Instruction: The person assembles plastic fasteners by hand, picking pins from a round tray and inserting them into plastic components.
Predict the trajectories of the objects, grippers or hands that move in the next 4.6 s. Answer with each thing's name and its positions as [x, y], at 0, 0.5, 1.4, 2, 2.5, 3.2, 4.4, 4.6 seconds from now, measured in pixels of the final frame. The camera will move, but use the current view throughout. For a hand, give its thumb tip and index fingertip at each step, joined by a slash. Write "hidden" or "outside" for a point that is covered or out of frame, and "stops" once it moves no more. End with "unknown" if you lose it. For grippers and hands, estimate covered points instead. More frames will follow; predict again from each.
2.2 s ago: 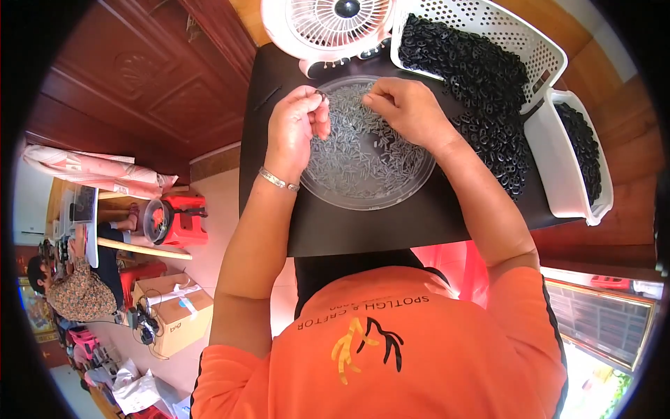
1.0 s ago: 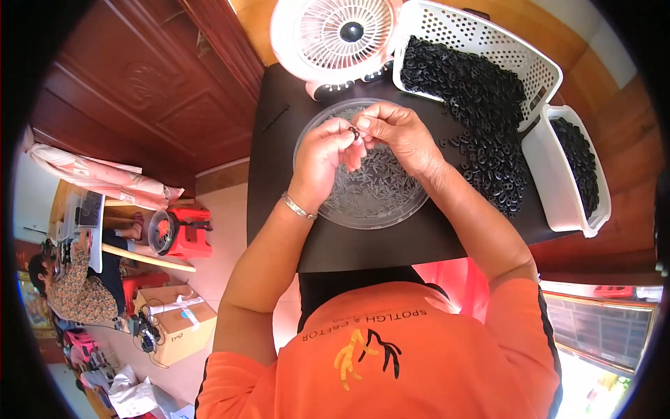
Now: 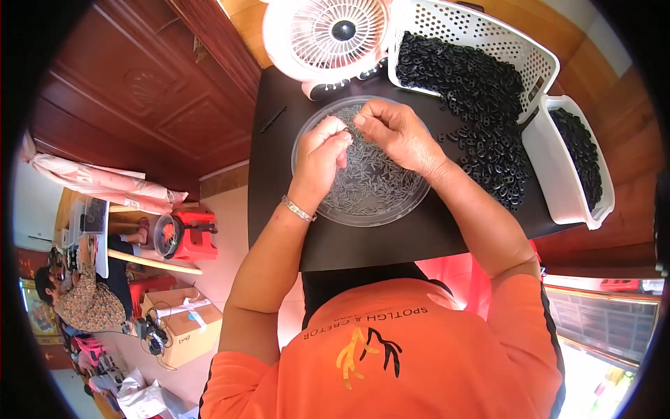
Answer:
black plastic ring piece: [348, 129] [348, 129] [334, 127] [345, 126] [343, 126] [339, 125] [348, 129] [349, 130]
left hand: [346, 134]/[348, 145] [348, 136]/[349, 145] [332, 129]/[335, 139] [343, 128]/[345, 140] [357, 133]/[358, 143] [332, 127]/[343, 134] [346, 133]/[348, 142] [348, 136]/[350, 145]
right hand: [358, 119]/[368, 132] [358, 123]/[368, 134] [389, 85]/[396, 90] [450, 136]/[455, 129] [440, 118]/[442, 117] [362, 121]/[357, 115] [366, 124]/[359, 115] [364, 127]/[358, 117]

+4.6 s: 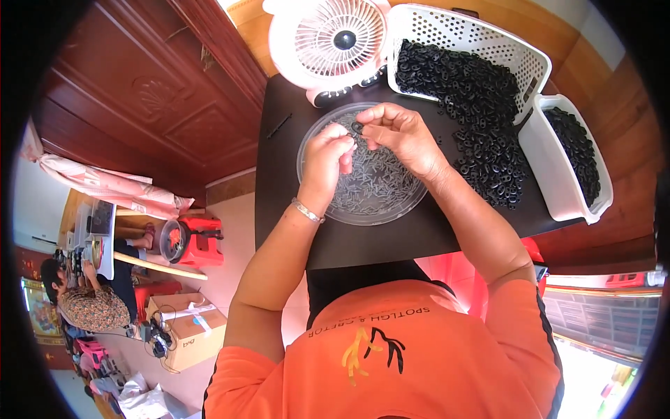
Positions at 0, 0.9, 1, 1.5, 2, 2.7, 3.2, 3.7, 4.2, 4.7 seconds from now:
black plastic ring piece: [351, 134] [351, 139] [352, 140] [354, 141] [355, 143] [545, 75] hidden hidden hidden hidden
black plastic ring piece: [358, 127] [357, 136] [357, 138] [359, 140] [360, 143] [549, 80] hidden hidden hidden hidden
left hand: [350, 140]/[352, 148] [344, 136]/[351, 143] [343, 134]/[352, 141] [347, 136]/[358, 143] [346, 140]/[355, 155] [341, 131]/[350, 144] [344, 132]/[351, 143] [345, 131]/[352, 142] [349, 132]/[356, 143] [337, 130]/[352, 137]
right hand: [365, 131]/[360, 122] [356, 150]/[359, 129] [359, 154]/[359, 131] [355, 156]/[354, 134] [354, 156]/[359, 145] [536, 73]/[542, 67] [460, 127]/[459, 122] [461, 128]/[460, 126] [432, 105]/[430, 98] [351, 134]/[348, 128]

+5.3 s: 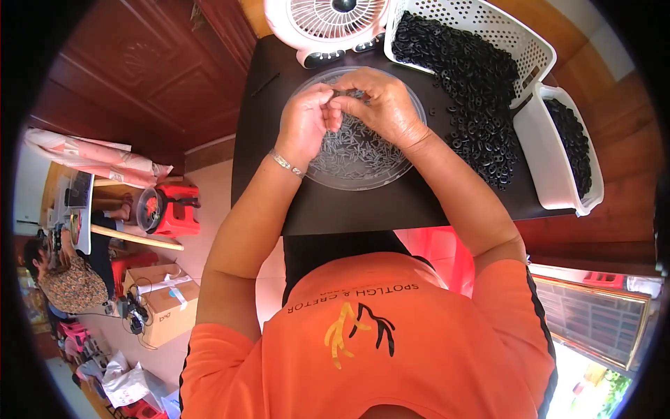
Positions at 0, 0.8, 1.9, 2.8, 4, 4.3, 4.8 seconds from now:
black plastic ring piece: [339, 93] [334, 92] [334, 93] [340, 96] [347, 104] [342, 96] [346, 95]
small metal pin: hidden hidden [345, 94] [349, 95] [352, 105] [353, 94] [350, 96]
left hand: [325, 89]/[332, 96] [330, 92]/[332, 97] [327, 90]/[333, 95] [336, 98]/[338, 103] [347, 107]/[347, 121] [344, 101]/[341, 118] [346, 99]/[345, 114]
right hand: [340, 101]/[342, 86] [355, 86]/[361, 97] [351, 96]/[346, 92] [354, 94]/[360, 106] [356, 106]/[363, 115] [359, 92]/[362, 101] [357, 94]/[355, 97]

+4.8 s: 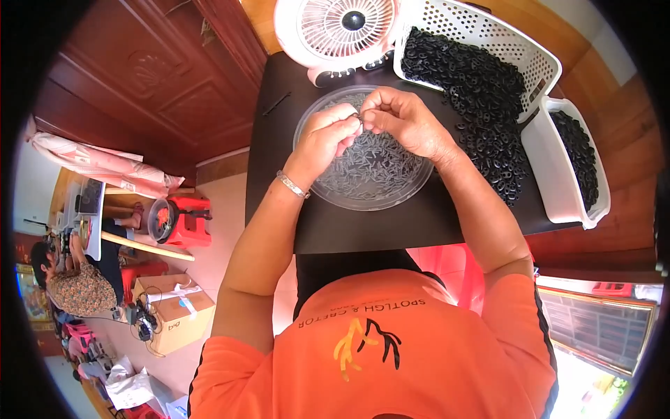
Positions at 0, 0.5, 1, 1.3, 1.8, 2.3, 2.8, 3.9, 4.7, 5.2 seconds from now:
black plastic ring piece: hidden hidden hidden hidden hidden hidden hidden [372, 106] [358, 113] [366, 106]
left hand: [357, 120]/[356, 135] [357, 121]/[356, 136] [358, 118]/[356, 135] [365, 122]/[364, 138] [358, 123]/[357, 138] [348, 119]/[348, 134] [348, 120]/[348, 136] [349, 115]/[354, 131] [340, 112]/[347, 126] [351, 118]/[353, 131]
right hand: [367, 115]/[365, 118] [365, 116]/[366, 119] [365, 114]/[366, 119] [367, 114]/[371, 121] [374, 111]/[380, 114] [457, 105]/[450, 102] [448, 109]/[450, 104] [382, 108]/[374, 98] [365, 116]/[360, 114] [373, 105]/[366, 99]

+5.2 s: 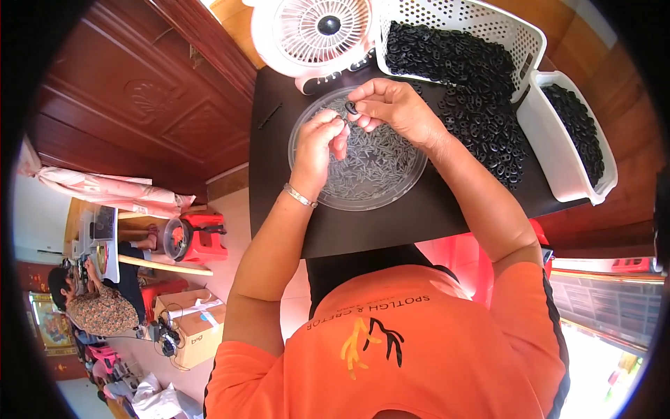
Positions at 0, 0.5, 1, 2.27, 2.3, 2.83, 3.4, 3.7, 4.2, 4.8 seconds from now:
black plastic ring piece: [341, 117] [344, 119] [341, 118] [342, 125] [341, 124] [349, 123] [489, 27] hidden hidden hidden
black plastic ring piece: [352, 107] [349, 111] [344, 113] [347, 122] [347, 122] [354, 123] [495, 29] hidden hidden hidden
left hand: [339, 121]/[343, 133] [343, 122]/[346, 134] [339, 119]/[346, 131] [331, 118]/[351, 123] [331, 119]/[351, 123] [335, 122]/[355, 131] [329, 115]/[348, 121] [338, 113]/[354, 123] stops
right hand: [358, 105]/[352, 100] [357, 112]/[352, 108] [350, 127]/[344, 112] [346, 138]/[344, 117] [346, 138]/[343, 117] [347, 132]/[350, 127] [479, 31]/[489, 24] [548, 48]/[550, 48] [417, 88]/[428, 84] [417, 81]/[415, 79]

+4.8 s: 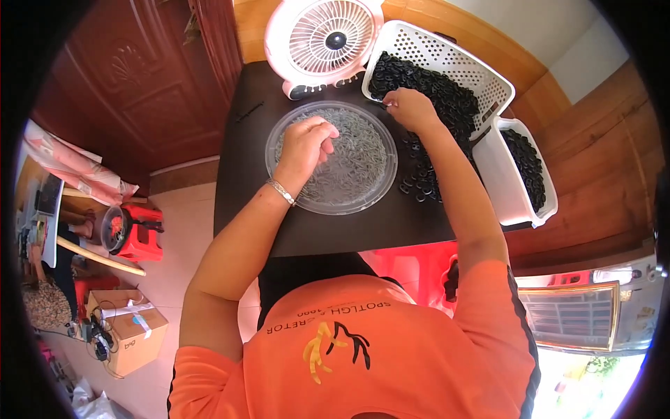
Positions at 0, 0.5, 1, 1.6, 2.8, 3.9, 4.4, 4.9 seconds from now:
black plastic ring piece: [386, 104] hidden hidden [324, 127] [316, 124] [304, 118] [307, 117] [322, 127]
left hand: [328, 128]/[335, 137] [327, 129]/[334, 137] [327, 124]/[335, 136] [315, 122]/[323, 132] [311, 121]/[315, 129] [300, 113]/[304, 122] [302, 114]/[306, 123] [319, 125]/[321, 133]
right hand: [391, 109]/[388, 106] [395, 119]/[394, 114] [376, 116]/[378, 112] [344, 127]/[339, 120] [400, 115]/[398, 113] [332, 153]/[330, 142] [340, 138]/[335, 130] [340, 127]/[335, 120]

